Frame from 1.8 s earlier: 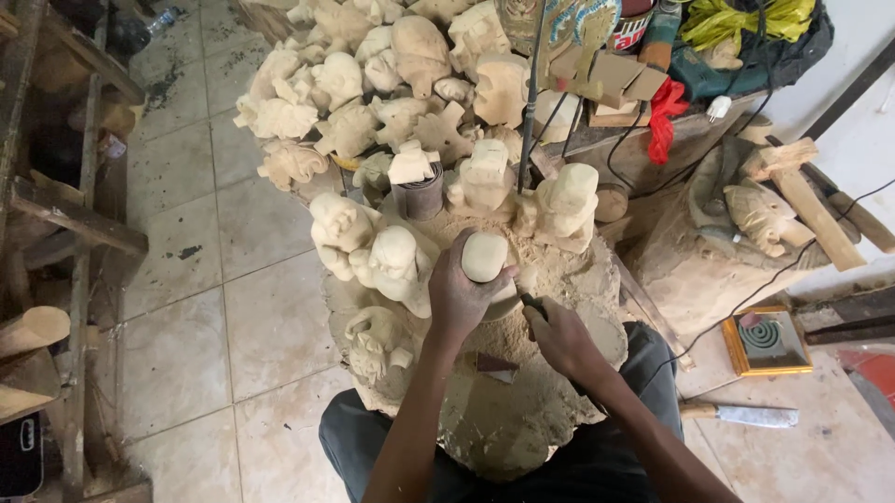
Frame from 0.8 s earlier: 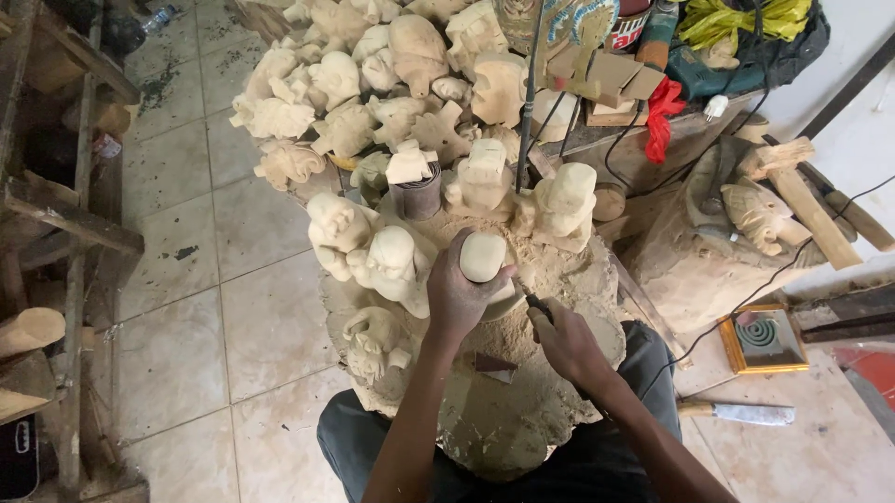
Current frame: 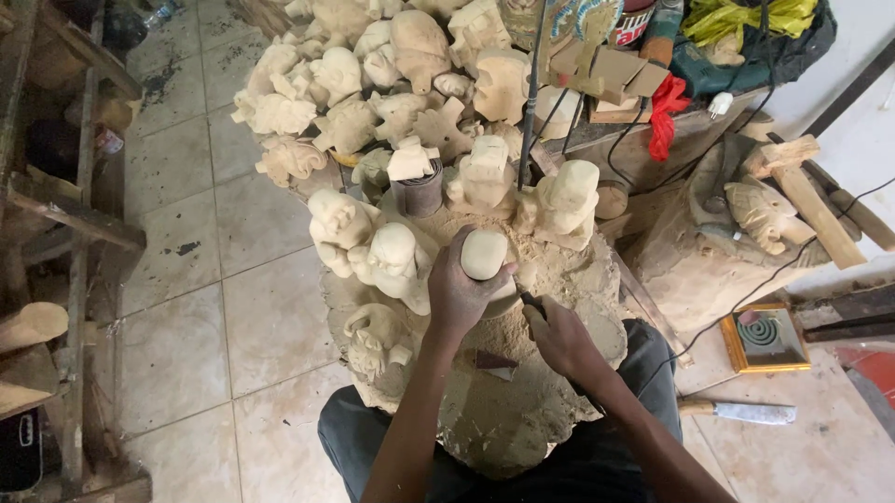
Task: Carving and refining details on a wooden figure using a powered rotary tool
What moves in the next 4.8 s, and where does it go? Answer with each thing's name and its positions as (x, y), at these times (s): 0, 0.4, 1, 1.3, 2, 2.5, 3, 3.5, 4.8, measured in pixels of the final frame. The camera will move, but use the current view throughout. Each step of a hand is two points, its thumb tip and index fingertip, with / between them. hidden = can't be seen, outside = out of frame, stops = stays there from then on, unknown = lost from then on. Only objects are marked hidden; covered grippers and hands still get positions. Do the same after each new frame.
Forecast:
black corded rotary tool: (538, 309) (539, 309) (537, 306) (562, 313) (559, 307) (543, 285) (538, 282) (541, 279) (548, 287)
left hand: (519, 269)/(472, 226) (519, 270)/(472, 226) (520, 272)/(473, 227) (517, 272)/(472, 226) (493, 269)/(489, 212) stops
right hand: (529, 307)/(526, 314) (529, 308)/(527, 317) (527, 307)/(524, 316) (548, 314)/(545, 322) (534, 311)/(531, 291) (516, 301)/(513, 286) (515, 297)/(515, 284) (519, 294)/(516, 279) (522, 299)/(524, 283)

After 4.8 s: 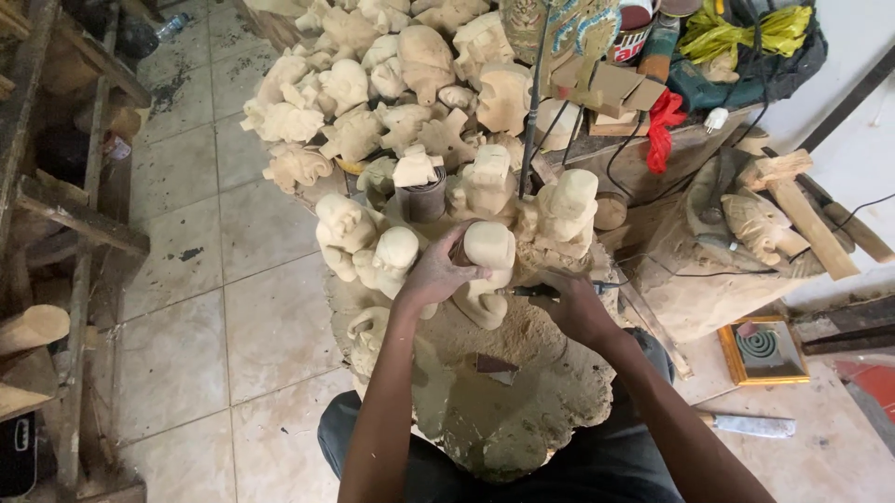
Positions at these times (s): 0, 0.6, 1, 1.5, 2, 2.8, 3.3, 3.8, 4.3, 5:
black corded rotary tool: (548, 291) (541, 291) (544, 289) (548, 281) (544, 288) (543, 297) (545, 297) (548, 305) (547, 315) (548, 319)
right hand: (523, 302)/(524, 287) (512, 301)/(516, 288) (520, 302)/(524, 288) (518, 295)/(515, 289) (518, 304)/(506, 299) (516, 309)/(513, 291) (518, 306)/(517, 290) (522, 312)/(522, 295) (521, 323)/(521, 304) (525, 323)/(524, 310)

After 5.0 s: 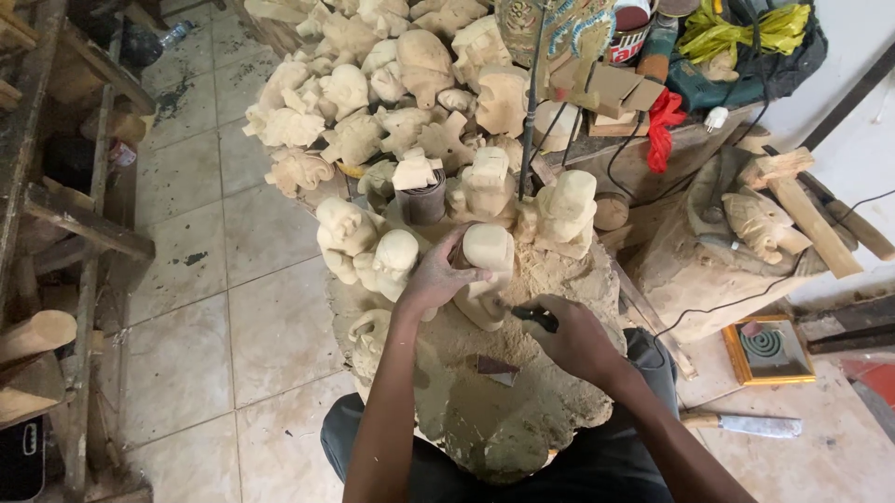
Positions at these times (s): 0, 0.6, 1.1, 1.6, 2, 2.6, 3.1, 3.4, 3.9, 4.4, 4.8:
black corded rotary tool: (547, 320) (543, 318) (539, 320) (536, 318) (557, 325) (542, 332) (537, 335) (534, 334) (537, 329) stops
right hand: (524, 324)/(523, 311) (523, 321)/(521, 309) (517, 324)/(515, 313) (514, 323)/(511, 311) (527, 324)/(528, 310) (518, 321)/(511, 307) (513, 327)/(505, 305) stops

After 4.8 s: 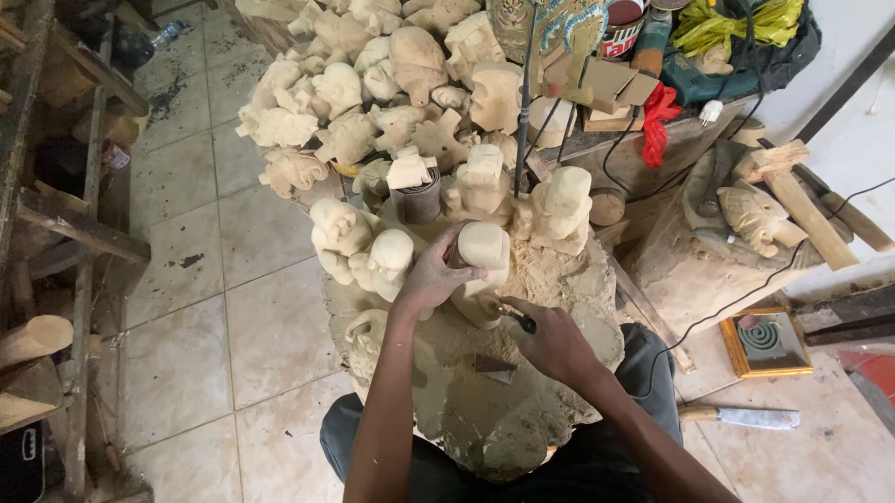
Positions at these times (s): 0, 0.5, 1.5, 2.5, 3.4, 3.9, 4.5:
left hand: (495, 274)/(479, 223) (497, 274)/(479, 225) (494, 275)/(480, 224) (495, 278)/(481, 226) (499, 273)/(471, 225) (494, 275)/(457, 239) (496, 275)/(451, 244)
right hand: (507, 321)/(499, 302) (508, 319)/(503, 302) (505, 325)/(499, 307) (510, 322)/(507, 300) (519, 314)/(518, 293) stops

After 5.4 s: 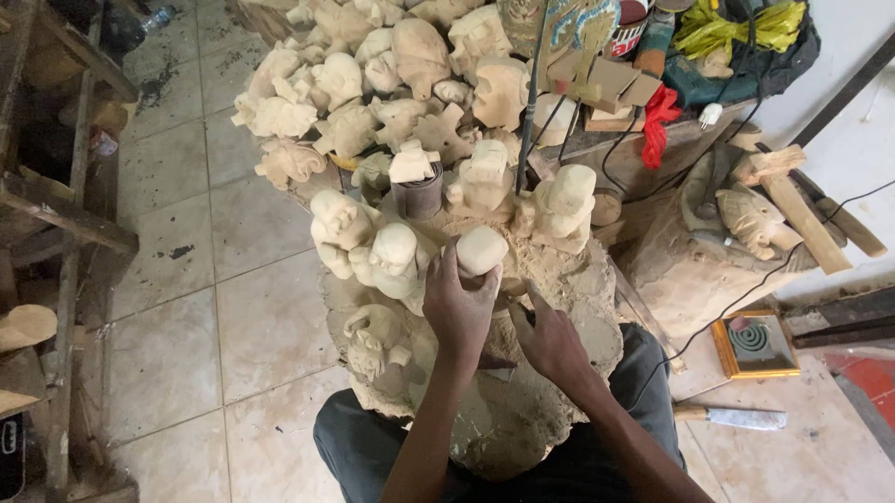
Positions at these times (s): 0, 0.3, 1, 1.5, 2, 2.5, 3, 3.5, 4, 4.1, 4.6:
black corded rotary tool: (533, 319) (531, 319) (532, 317) (535, 316) (534, 319) (537, 317) (535, 318) (527, 319) (558, 297) (556, 299) (547, 294)
left hand: (499, 271)/(458, 238) (498, 272)/(459, 239) (500, 268)/(458, 240) (499, 270)/(457, 237) (499, 269)/(456, 238) (498, 271)/(455, 240) (500, 273)/(459, 241) (497, 271)/(454, 241) (493, 274)/(464, 233) (494, 276)/(470, 230) (503, 280)/(489, 228)
right hand: (518, 303)/(523, 284) (505, 304)/(516, 282) (511, 307)/(520, 286) (512, 307)/(517, 280) (515, 304)/(521, 281) (514, 306)/(525, 278) (506, 306)/(523, 279) (502, 304)/(523, 281) (539, 301)/(543, 295) (543, 310)/(546, 305) (519, 307)/(518, 293)

